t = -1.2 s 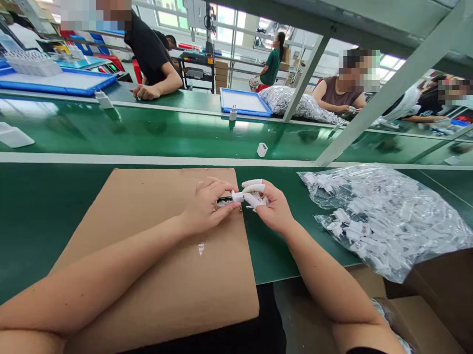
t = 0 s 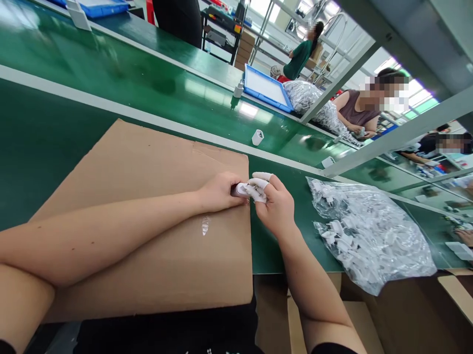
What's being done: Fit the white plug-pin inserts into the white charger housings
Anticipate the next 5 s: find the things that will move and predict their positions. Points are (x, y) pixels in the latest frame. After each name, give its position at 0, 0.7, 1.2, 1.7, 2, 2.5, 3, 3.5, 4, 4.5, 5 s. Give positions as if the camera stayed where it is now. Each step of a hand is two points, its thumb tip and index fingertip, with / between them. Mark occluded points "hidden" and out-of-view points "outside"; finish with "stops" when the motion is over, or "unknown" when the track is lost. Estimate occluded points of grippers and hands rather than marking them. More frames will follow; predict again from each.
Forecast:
white charger housing: (237, 190) (249, 193) (265, 151) (275, 130) (184, 99) stops
white charger housing: (257, 138) (257, 138) (257, 138) (257, 138) (235, 121) (263, 185) (254, 188) (247, 188) (251, 187) (255, 189) (256, 190)
handful of white plug-pin inserts: (252, 189) (254, 190) (280, 185) (282, 182) (275, 182) (267, 185) (261, 188) (257, 188) (259, 187) (259, 187) (267, 191)
left hand: (250, 200)/(244, 196) (249, 200)/(239, 188) (246, 157)/(241, 155) (249, 136)/(248, 118) (223, 132)/(217, 120) (253, 198)/(237, 179) (253, 205)/(253, 178) (253, 195)/(249, 194) (251, 196)/(257, 182) (253, 194)/(247, 181) (252, 190)/(244, 190)
right hand: (255, 191)/(247, 184) (255, 191)/(247, 185) (278, 178)/(276, 166) (281, 173)/(280, 167) (275, 177)/(271, 171) (266, 186)/(263, 177) (264, 191)/(259, 178) (263, 191)/(255, 180) (263, 190)/(254, 182) (261, 188)/(253, 184) (265, 182)/(266, 168)

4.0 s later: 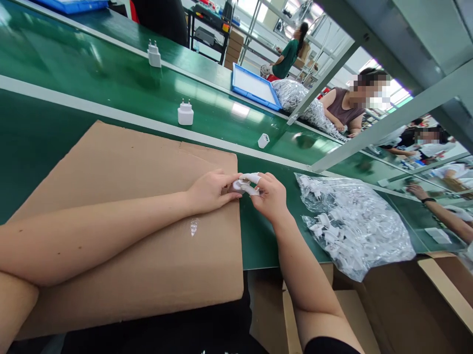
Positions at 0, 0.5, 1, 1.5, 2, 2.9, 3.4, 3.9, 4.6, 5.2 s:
white charger housing: (236, 185) (241, 187) (243, 188) (207, 117) (193, 115) stops
white charger housing: (263, 141) (263, 141) (263, 141) (263, 141) (245, 131) (236, 187) (229, 186) (227, 186) (234, 183) (229, 187)
handful of white plug-pin inserts: (248, 185) (248, 185) (255, 188) (276, 180) (269, 178) (247, 187) (240, 185) (238, 186) (259, 177) (241, 187)
left hand: (240, 194)/(245, 180) (241, 192)/(236, 179) (240, 188)/(232, 188) (209, 126)/(201, 117) (229, 138)/(235, 126) (242, 197)/(235, 187) (240, 197)/(234, 191) (241, 196)/(235, 190) (239, 188)/(236, 182) (241, 196)/(234, 190)
right hand: (251, 188)/(242, 180) (249, 185)/(241, 182) (253, 179)/(253, 166) (272, 174)/(274, 167) (268, 177)/(267, 171) (247, 188)/(247, 180) (241, 186)/(235, 178) (240, 186)/(235, 180) (257, 171)/(261, 169) (243, 186)/(236, 179)

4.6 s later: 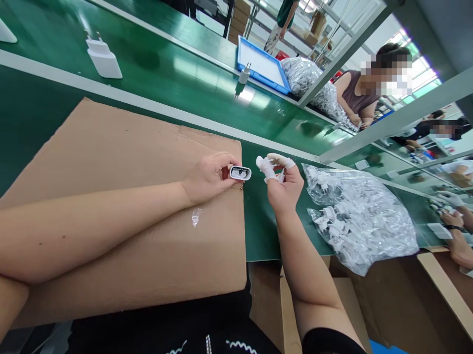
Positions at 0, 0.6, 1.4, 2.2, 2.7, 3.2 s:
white charger housing: (239, 173) (234, 178) (237, 179) (272, 129) hidden hidden
handful of white plug-pin inserts: (266, 167) (245, 177) (247, 177) (255, 163) hidden hidden
left hand: (244, 179)/(240, 171) (245, 187)/(237, 180) (243, 188)/(239, 175) (244, 137)/(227, 137) unknown
right hand: (265, 161)/(268, 158) (247, 176)/(240, 169) (250, 179)/(240, 171) (253, 158)/(261, 147) (245, 162)/(253, 148) (223, 181)/(235, 149)

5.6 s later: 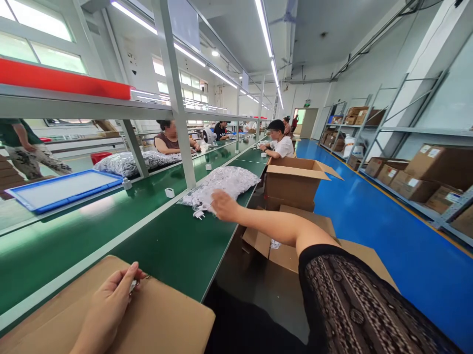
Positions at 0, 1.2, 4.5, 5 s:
white charger housing: (169, 193) (169, 193) (169, 193) (134, 223)
right hand: (214, 209)/(209, 204) (181, 252)/(178, 233) unknown

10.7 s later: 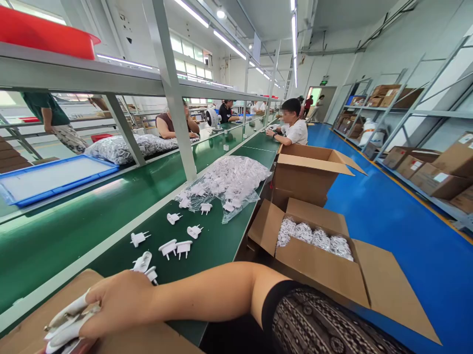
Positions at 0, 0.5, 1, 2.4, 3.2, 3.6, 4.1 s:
white charger housing: hidden hidden (73, 347) outside outside outside outside
handful of white plug-pin inserts: (74, 320) (73, 323) hidden (66, 332) (70, 342) (74, 340) (88, 329)

